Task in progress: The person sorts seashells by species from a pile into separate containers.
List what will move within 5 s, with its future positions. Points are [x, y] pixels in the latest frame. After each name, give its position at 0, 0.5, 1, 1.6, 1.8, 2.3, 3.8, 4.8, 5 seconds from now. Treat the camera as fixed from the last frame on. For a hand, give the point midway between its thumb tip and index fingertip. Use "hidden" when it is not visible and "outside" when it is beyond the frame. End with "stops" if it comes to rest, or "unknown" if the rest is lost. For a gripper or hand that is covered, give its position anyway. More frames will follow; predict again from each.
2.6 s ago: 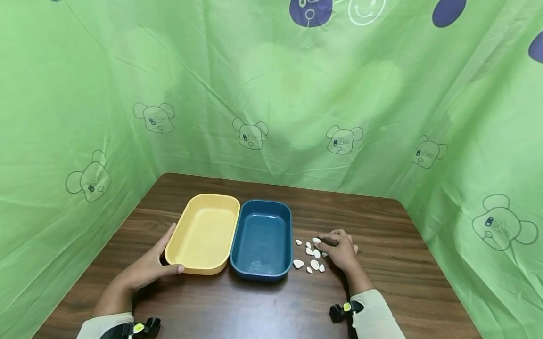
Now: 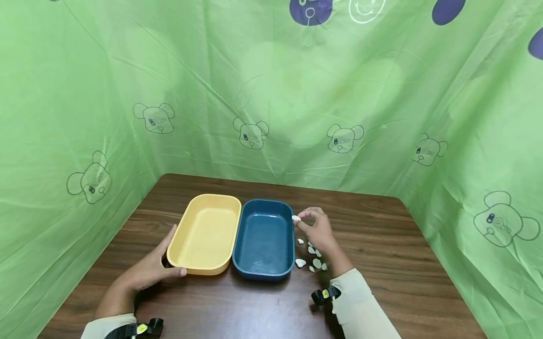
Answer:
white seashell: [296, 218] [283, 217] [282, 244] stops
right hand: [295, 222] [283, 219] [289, 218] [301, 223] [307, 228] [316, 236] [318, 251] stops

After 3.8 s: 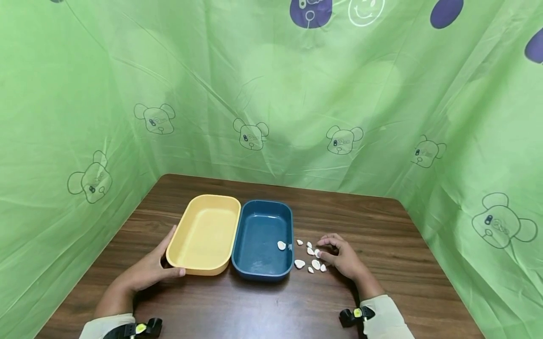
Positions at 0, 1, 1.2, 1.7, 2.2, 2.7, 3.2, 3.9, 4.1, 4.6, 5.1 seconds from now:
white seashell: [317, 253] [318, 252] [318, 251] [318, 248] [317, 243] [310, 232] [296, 227] [283, 225] [279, 231] [276, 245] [276, 245]
right hand: [317, 252] [316, 255] [316, 254] [317, 252] [316, 246] [308, 234] [294, 229] [281, 227] [279, 227] [285, 226] [297, 228]

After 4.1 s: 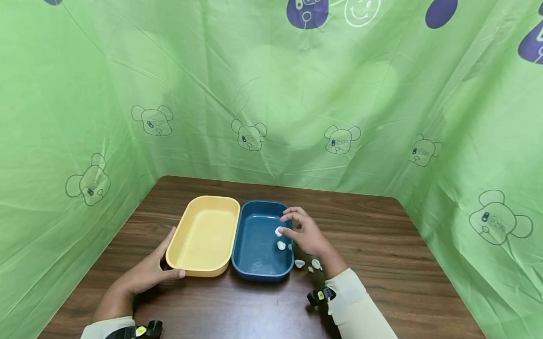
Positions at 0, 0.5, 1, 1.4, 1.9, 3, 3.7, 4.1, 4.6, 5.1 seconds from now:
white seashell: [278, 231] [276, 245] stops
white seashell: [310, 251] [310, 251] [310, 251] [310, 251] [310, 251] [310, 251] [310, 250] [311, 247] [314, 244] [310, 238]
right hand: [278, 227] [284, 225] [296, 228] [305, 236] [311, 244] [309, 251] [307, 253] [308, 250] [311, 247] [307, 242]

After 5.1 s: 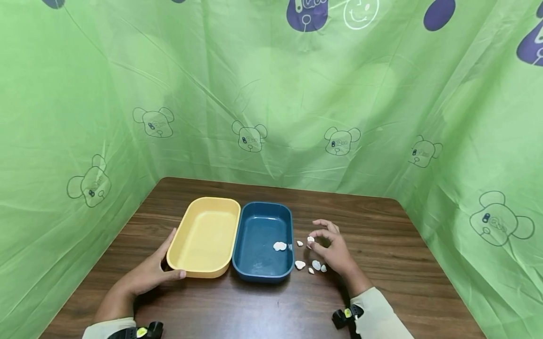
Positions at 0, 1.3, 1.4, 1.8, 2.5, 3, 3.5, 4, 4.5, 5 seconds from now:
white seashell: [311, 239] [288, 226] [285, 226] [280, 230] [278, 268] stops
right hand: [308, 243] [284, 230] [282, 230] [278, 229] [285, 230] [299, 235] [311, 243] [317, 250] [317, 262] [316, 267]

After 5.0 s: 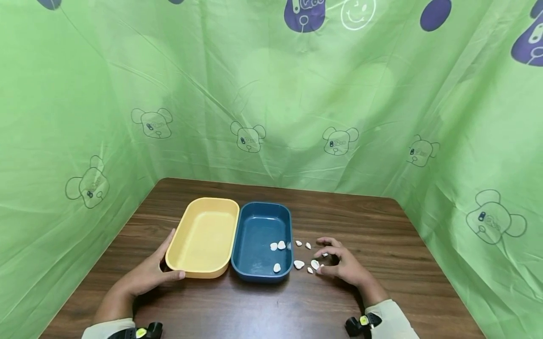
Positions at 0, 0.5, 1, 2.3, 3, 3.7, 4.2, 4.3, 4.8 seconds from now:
oval white seashell: [315, 265] [315, 265] [315, 264] [310, 248] [299, 232] [284, 227] [279, 253] stops
right hand: [315, 266] [314, 268] [313, 269] [308, 252] [297, 236] [281, 231] [283, 229] [284, 229] [289, 231]

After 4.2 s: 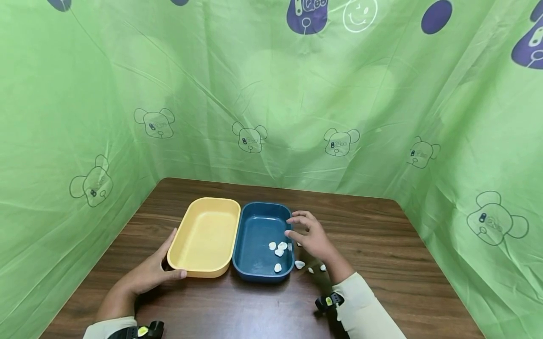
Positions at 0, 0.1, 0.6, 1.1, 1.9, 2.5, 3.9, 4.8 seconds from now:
right hand: [284, 229] [285, 229] [290, 231] [297, 235] [303, 248] [304, 257] [299, 270] [302, 265]

